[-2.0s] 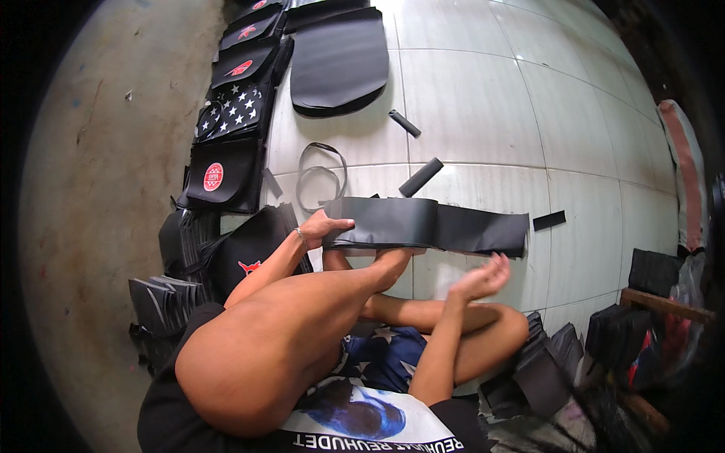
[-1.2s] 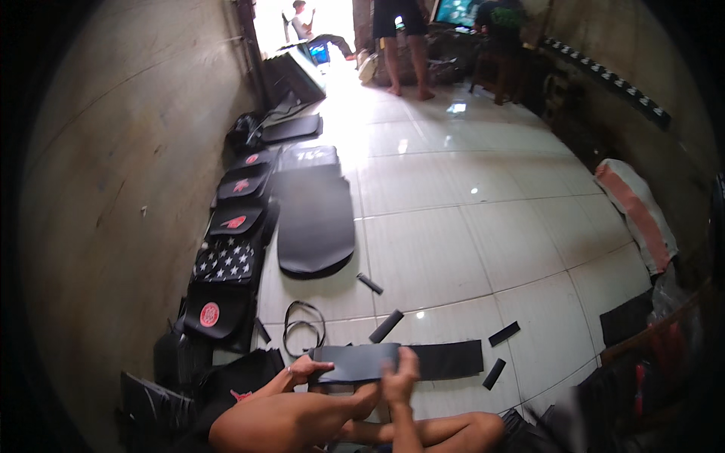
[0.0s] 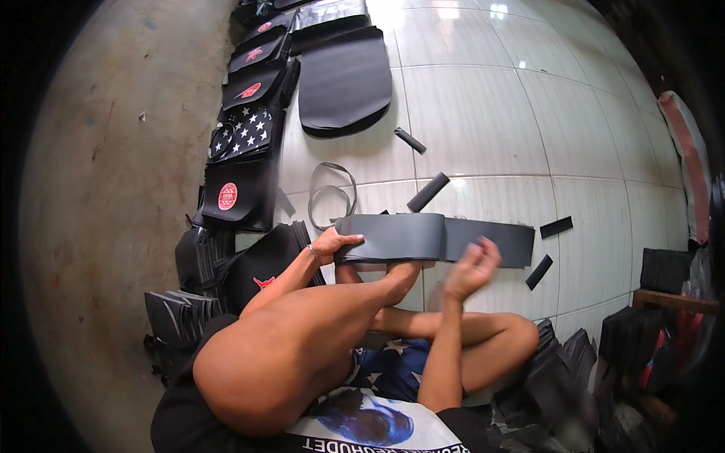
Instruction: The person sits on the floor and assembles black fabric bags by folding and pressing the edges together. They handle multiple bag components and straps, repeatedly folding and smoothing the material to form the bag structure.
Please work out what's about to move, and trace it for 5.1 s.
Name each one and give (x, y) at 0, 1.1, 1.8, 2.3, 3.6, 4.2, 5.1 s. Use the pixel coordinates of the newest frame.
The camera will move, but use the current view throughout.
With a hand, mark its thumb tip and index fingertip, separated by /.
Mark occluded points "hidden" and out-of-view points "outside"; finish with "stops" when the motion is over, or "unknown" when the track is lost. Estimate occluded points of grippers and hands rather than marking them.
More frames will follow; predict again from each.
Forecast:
right hand: (476, 246)/(486, 238) (517, 284)/(518, 275) (512, 276)/(512, 270) (410, 239)/(415, 225) (533, 263)/(541, 266) (405, 238)/(407, 229) (408, 240)/(409, 232)

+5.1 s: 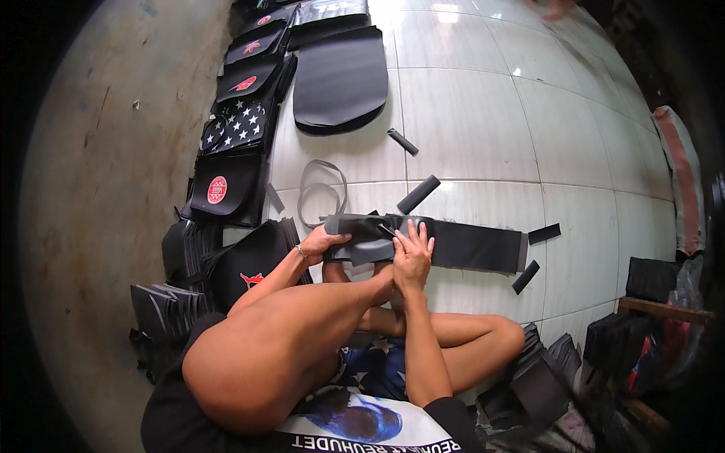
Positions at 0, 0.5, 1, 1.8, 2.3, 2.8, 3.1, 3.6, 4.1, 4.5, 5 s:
left hand: (352, 237)/(354, 227) (346, 234)/(349, 227) (349, 240)/(354, 227) (344, 234)/(347, 225) (353, 235)/(353, 229) (345, 234)/(345, 230) (345, 231)/(346, 225) (352, 233)/(351, 228) (338, 232)/(339, 228) (352, 228)/(352, 222) (349, 229)/(350, 223)
right hand: (394, 239)/(396, 231) (395, 242)/(410, 225) (414, 248)/(412, 243) (367, 235)/(380, 219) (364, 237)/(369, 225) (525, 266)/(528, 266) (352, 239)/(367, 218) (361, 234)/(362, 222) (481, 236)/(484, 234) (394, 233)/(388, 230) (351, 241)/(364, 220)

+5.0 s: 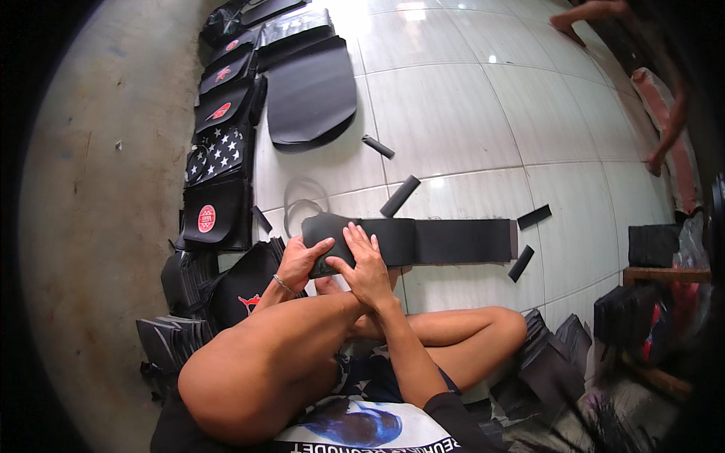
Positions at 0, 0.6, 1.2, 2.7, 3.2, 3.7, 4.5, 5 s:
right hand: (335, 253)/(345, 231) (410, 233)/(421, 225) (509, 261)/(511, 258) (500, 250)/(500, 248) (454, 241)/(446, 242) (347, 248)/(352, 232) (400, 240)/(391, 240) (349, 258)/(362, 233)

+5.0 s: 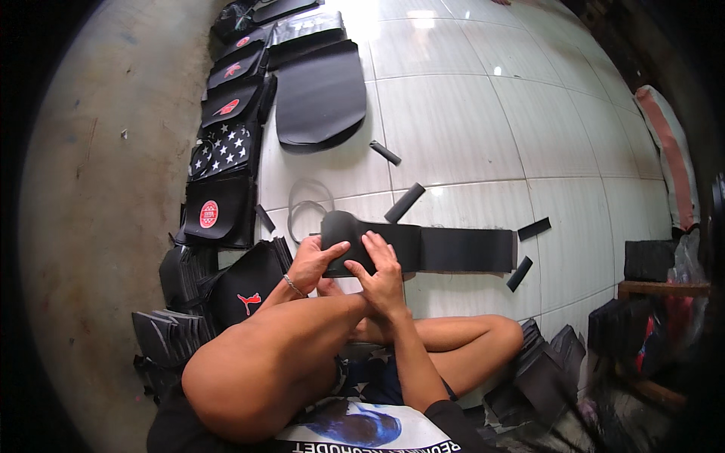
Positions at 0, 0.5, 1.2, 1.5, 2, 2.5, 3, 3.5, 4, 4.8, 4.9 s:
right hand: (353, 261)/(366, 237) (428, 246)/(439, 236) (366, 250)/(372, 237) (401, 249)/(427, 235) (379, 251)/(397, 234) (378, 248)/(391, 235) (365, 256)/(369, 243) (399, 248)/(402, 239) (486, 252)/(496, 249) (469, 254)/(478, 246) (443, 248)/(471, 239)

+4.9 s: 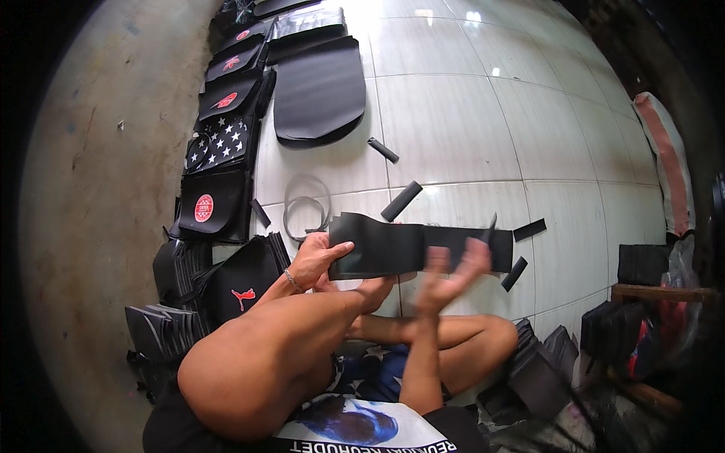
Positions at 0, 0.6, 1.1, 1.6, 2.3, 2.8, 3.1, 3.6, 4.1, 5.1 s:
stack of long dark fabric strips: (418, 248) (424, 248) (417, 248) (422, 245) (417, 247) (419, 247) (446, 247) (456, 247) (451, 247) (444, 245)
left hand: (351, 245)/(354, 249) (355, 242)/(359, 242) (345, 242)/(350, 241) (355, 240)/(360, 241) (353, 244)/(355, 240) (352, 234)/(358, 236) (462, 296)/(478, 275) (434, 273)/(446, 219) (428, 272)/(457, 226) (404, 221)/(399, 232)
right hand: (441, 248)/(470, 239) (379, 248)/(377, 246) (435, 246)/(432, 244) (412, 246)/(406, 238) (509, 264)/(518, 269) (494, 259)/(488, 254) (545, 295)/(544, 289) (472, 276)/(498, 256) (486, 272)/(477, 219) (503, 238)/(517, 242)

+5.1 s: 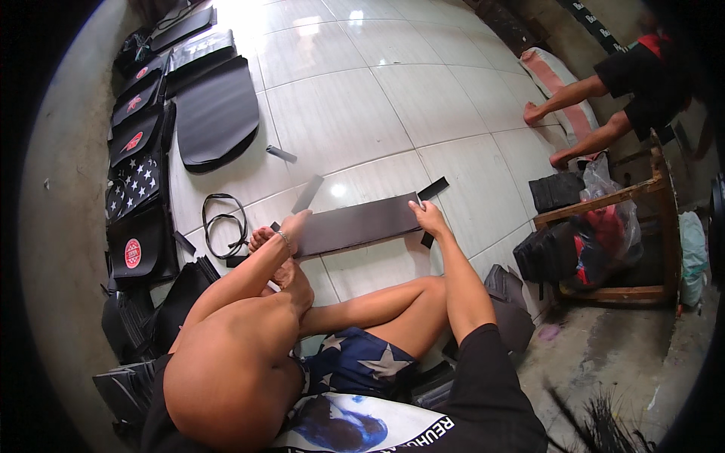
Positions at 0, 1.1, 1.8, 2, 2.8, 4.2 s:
stack of long dark fabric strips: (355, 224) (351, 222) (337, 224) (337, 225) (325, 215) (432, 219)
left hand: (311, 211)/(310, 224) (307, 218)/(305, 219) (289, 211)/(291, 207) (293, 206)/(290, 206) (282, 202)/(280, 195) (375, 203)/(372, 207)
right hand: (408, 203)/(423, 204) (381, 202)/(398, 205) (380, 227)/(387, 227) (385, 221)/(391, 229) (368, 227)/(374, 224) (481, 236)/(480, 230)

